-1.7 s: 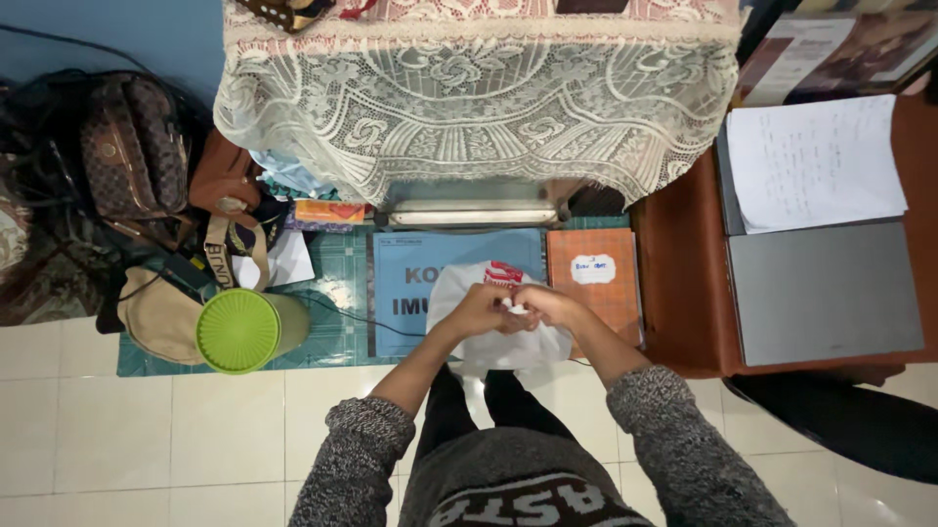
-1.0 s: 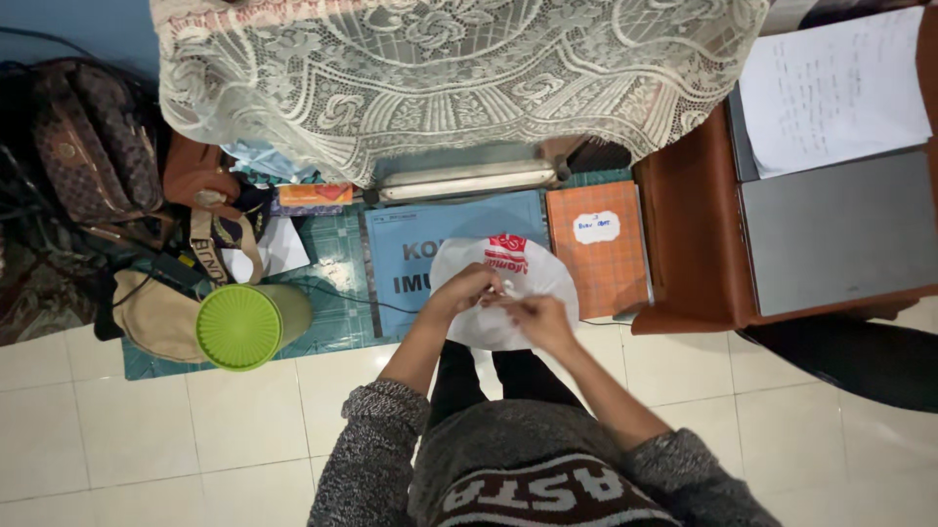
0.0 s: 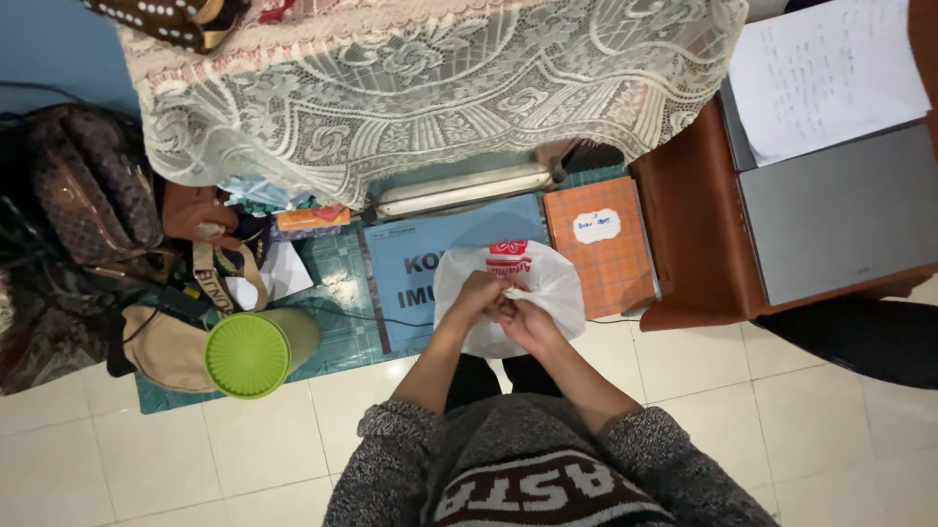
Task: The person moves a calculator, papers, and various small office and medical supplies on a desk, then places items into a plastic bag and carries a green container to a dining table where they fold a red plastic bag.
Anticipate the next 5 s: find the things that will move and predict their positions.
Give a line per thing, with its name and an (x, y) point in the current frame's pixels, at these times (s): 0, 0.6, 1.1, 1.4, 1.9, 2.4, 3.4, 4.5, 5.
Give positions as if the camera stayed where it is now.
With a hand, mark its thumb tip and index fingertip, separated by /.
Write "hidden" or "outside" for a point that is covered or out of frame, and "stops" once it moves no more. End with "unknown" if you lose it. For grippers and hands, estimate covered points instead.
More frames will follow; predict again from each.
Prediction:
white plastic bag with red logo: (509, 297) (509, 295) (516, 278) (516, 282) (520, 277) (498, 273) (502, 271) (501, 271) (531, 305)
left hand: (509, 281)/(519, 284) (515, 283)/(528, 284) (488, 247)/(483, 254) (486, 252)/(484, 260) (477, 235)/(475, 242) (506, 320)/(506, 275) (519, 292)/(500, 255) (401, 301)/(433, 298) (487, 262)/(528, 261)
right hand: (512, 296)/(500, 290) (513, 293)/(508, 289) (533, 314)/(528, 301) (546, 303)/(550, 313) (546, 330)/(549, 339) (515, 284)/(532, 248) (502, 280)/(509, 281) (504, 265)/(511, 276) (584, 263)/(566, 269)

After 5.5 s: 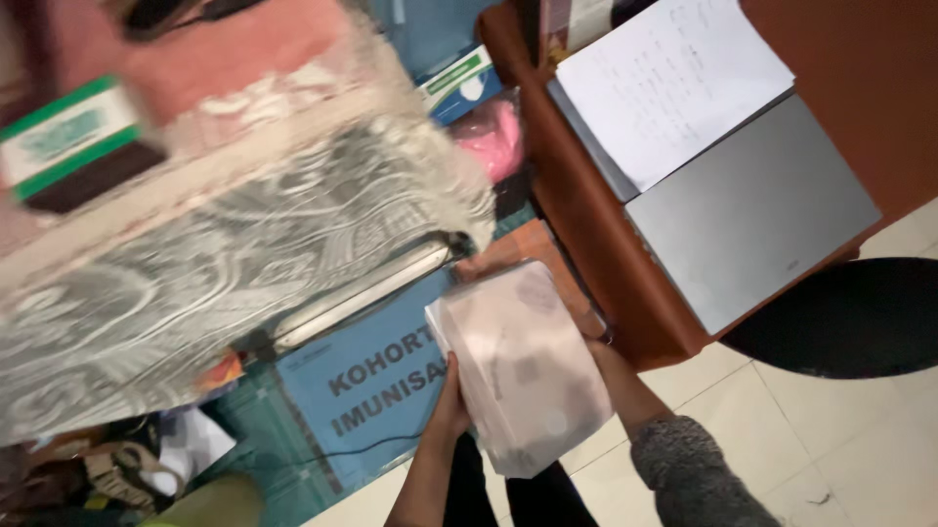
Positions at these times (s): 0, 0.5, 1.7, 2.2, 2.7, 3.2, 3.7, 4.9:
white plastic bag with red logo: (522, 366) (531, 334) (551, 253) (554, 259) stops
left hand: (449, 350)/(483, 345) (514, 333)/(488, 327) (556, 262)/(509, 257) (530, 276)/(507, 263) (415, 375)/(420, 362) (321, 463)/(336, 443) (324, 408)/(303, 415) outside
right hand: (539, 344)/(530, 348) (577, 286)/(575, 288) (604, 295)/(570, 290) (600, 302)/(565, 291) (522, 333)/(503, 336) (451, 370)/(446, 366) (468, 351)/(478, 346) outside

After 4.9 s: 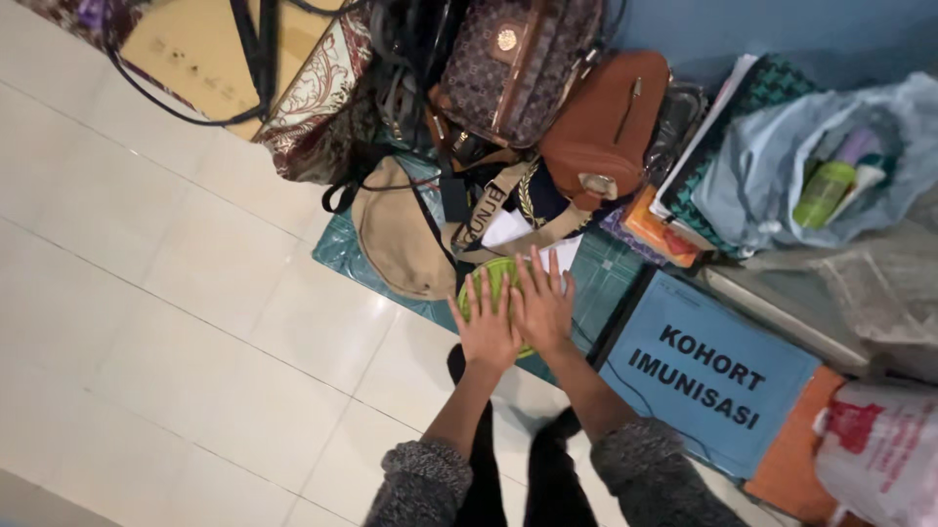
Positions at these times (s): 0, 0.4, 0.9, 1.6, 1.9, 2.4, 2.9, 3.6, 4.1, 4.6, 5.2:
green lidded container: (498, 305) (501, 306) (505, 308) outside outside outside outside outside outside outside outside
left hand: (513, 316)/(501, 276) (519, 318)/(504, 273) (463, 301)/(456, 285) outside outside outside outside outside outside outside outside
right hand: (519, 285)/(531, 251) (527, 278)/(525, 252) (527, 266)/(528, 261) outside outside outside outside outside outside outside outside

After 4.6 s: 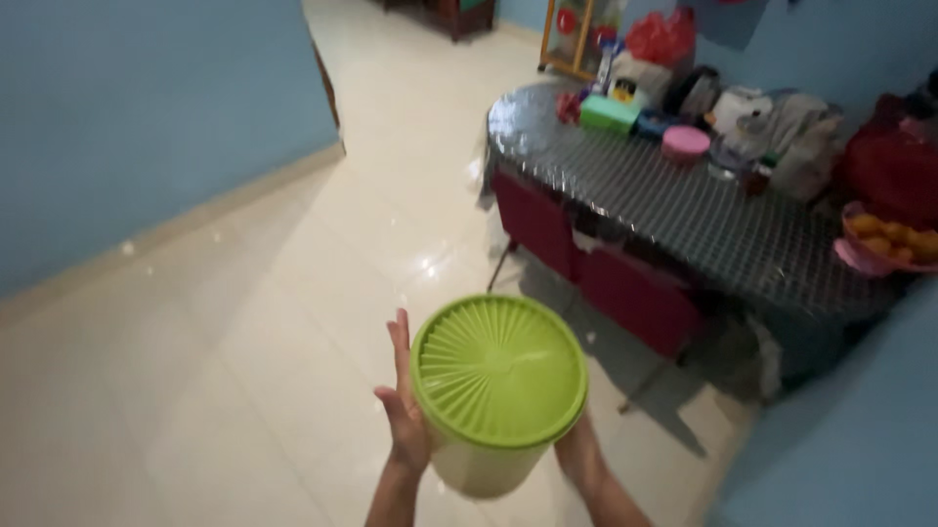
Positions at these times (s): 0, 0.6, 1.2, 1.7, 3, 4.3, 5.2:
green lidded container: (497, 389) (485, 190) (459, 102) (522, 74) (588, 66) (599, 66) (599, 66)
purple snack packet: (598, 88) (598, 88) (598, 88) (598, 88) (600, 50) (611, 37) (611, 37)
left hand: (371, 394)/(397, 319) (434, 181)/(464, 178) (426, 80)/(448, 87) (508, 44)/(517, 48) (588, 50)/(591, 56) (563, 35)/(575, 36) (508, 50)/(524, 61)
right hand: (589, 371)/(529, 343) (524, 176)/(506, 171) (500, 114)/(493, 115) (538, 87)/(541, 86) (589, 43)/(602, 39) (550, 49)/(560, 65) (480, 58)/(494, 78)

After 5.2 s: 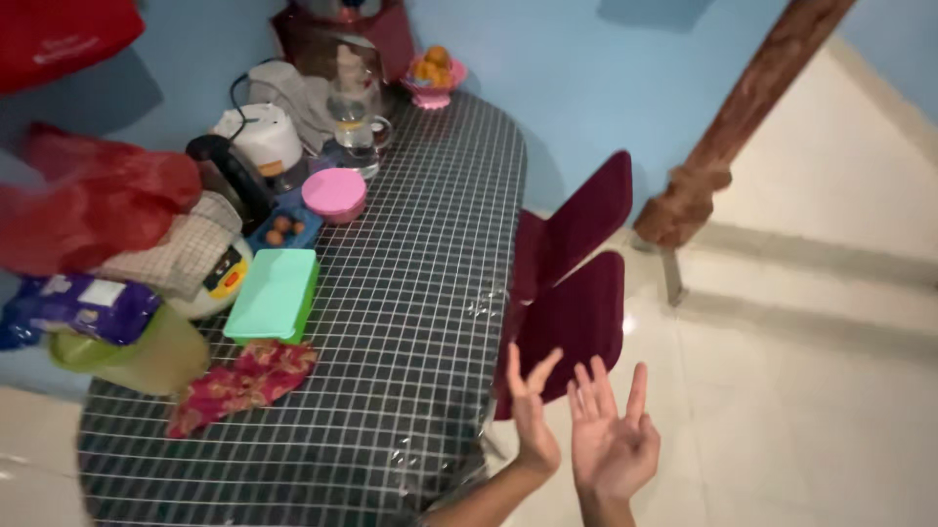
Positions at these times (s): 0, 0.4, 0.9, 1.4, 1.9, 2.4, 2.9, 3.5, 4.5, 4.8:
red plastic bag: (88, 201) (88, 201) (88, 201) (115, 194) (358, 295) (360, 370) (322, 395) (348, 324) (370, 321) (379, 339)
left hand: (523, 395)/(520, 349) (350, 392)/(330, 350) (69, 369)/(85, 339) (80, 336)/(86, 322) (295, 366)/(257, 319) (314, 425)/(307, 377) (298, 417)/(328, 398) (252, 325)/(253, 333) (316, 350)/(296, 342) (274, 346)/(269, 348)
right hand: (652, 415)/(642, 368) (494, 360)/(478, 307) (213, 252)/(200, 234) (217, 192)/(214, 181) (412, 231)/(406, 231) (414, 394)/(423, 361) (375, 376)/(376, 357) (482, 326)/(483, 320) (475, 322)/(479, 316) (500, 348)/(499, 328)

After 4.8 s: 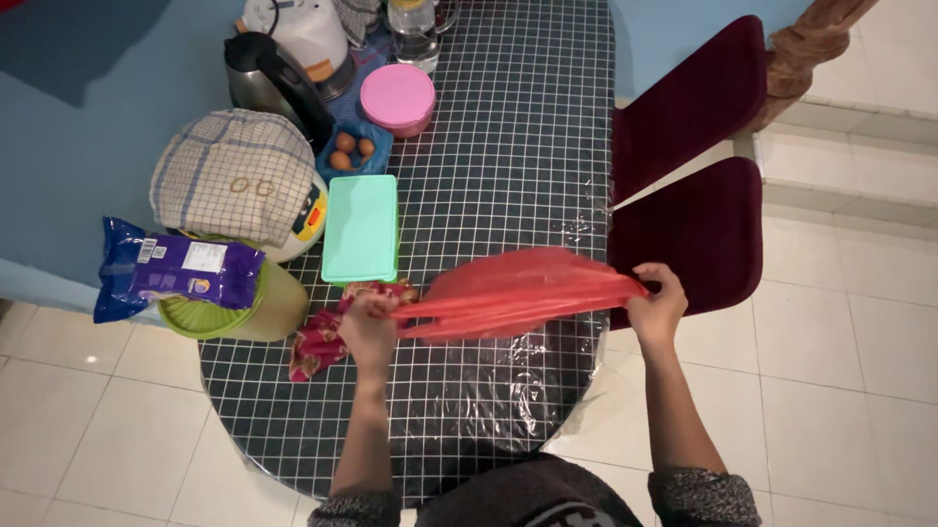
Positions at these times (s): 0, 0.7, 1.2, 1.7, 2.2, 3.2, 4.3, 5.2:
red plastic bag: (516, 293) (472, 301) (517, 274) (483, 300) (506, 281) (498, 310) (510, 322) (526, 343)
left hand: (390, 298)/(386, 300) (464, 328)/(464, 319) (512, 307)/(509, 288) (455, 355)/(432, 348) (457, 356)/(414, 330) (406, 361)/(409, 342) (436, 388)/(438, 369) (442, 344)/(435, 348)
right hand: (638, 292)/(639, 270) (542, 371)/(541, 351) (608, 324)/(571, 327) (557, 351)/(556, 339) (568, 349)/(565, 345) (600, 293)/(596, 285) (534, 368)/(525, 349) (498, 438)/(484, 413)

